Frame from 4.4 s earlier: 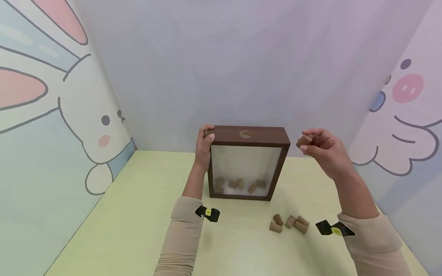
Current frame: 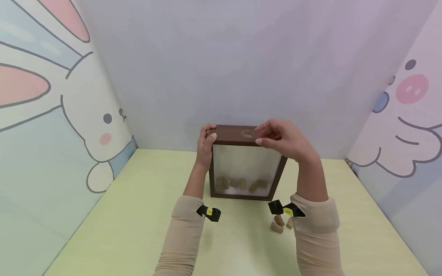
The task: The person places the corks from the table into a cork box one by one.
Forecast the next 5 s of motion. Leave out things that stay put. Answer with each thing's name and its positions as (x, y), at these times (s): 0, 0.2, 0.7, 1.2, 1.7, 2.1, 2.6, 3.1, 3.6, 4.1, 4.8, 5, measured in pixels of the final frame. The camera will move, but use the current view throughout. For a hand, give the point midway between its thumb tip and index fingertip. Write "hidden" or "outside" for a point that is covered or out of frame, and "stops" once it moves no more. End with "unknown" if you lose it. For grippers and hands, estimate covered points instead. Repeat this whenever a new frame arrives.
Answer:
tan cork: hidden hidden hidden (304, 220) (304, 220) (304, 220) (304, 220) (304, 220) (304, 220) (304, 219) (305, 203) (306, 196)
right hand: (259, 137) (262, 145) (267, 167) (270, 182) (278, 198) (286, 209) (304, 214) (307, 218) (308, 221) (308, 222) (309, 204) (309, 197)

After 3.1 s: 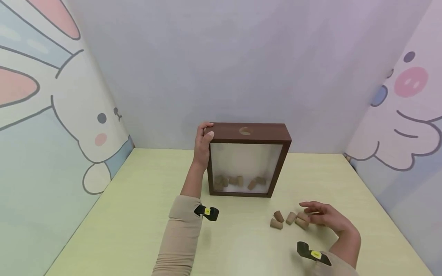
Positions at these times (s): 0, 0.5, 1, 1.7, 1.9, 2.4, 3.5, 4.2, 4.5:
tan cork: (304, 218) (304, 218) (303, 217) (304, 201) (306, 194) (293, 184) (276, 161) (275, 140) (271, 128)
right hand: (306, 214) (307, 217) (307, 219) (308, 201) (308, 194) (296, 184) (278, 162) (279, 143) (275, 129)

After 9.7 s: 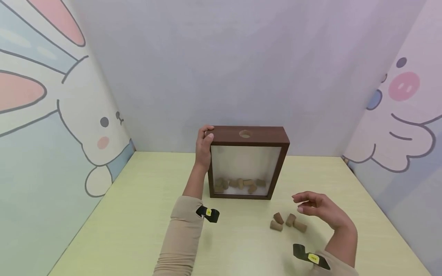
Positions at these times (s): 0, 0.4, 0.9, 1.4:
right hand: (299, 207) (304, 215) (303, 227) (306, 227)

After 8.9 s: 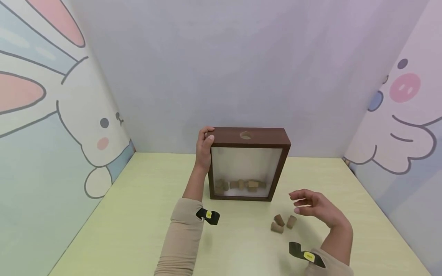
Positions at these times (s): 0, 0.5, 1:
right hand: (295, 206) (297, 219) (294, 225)

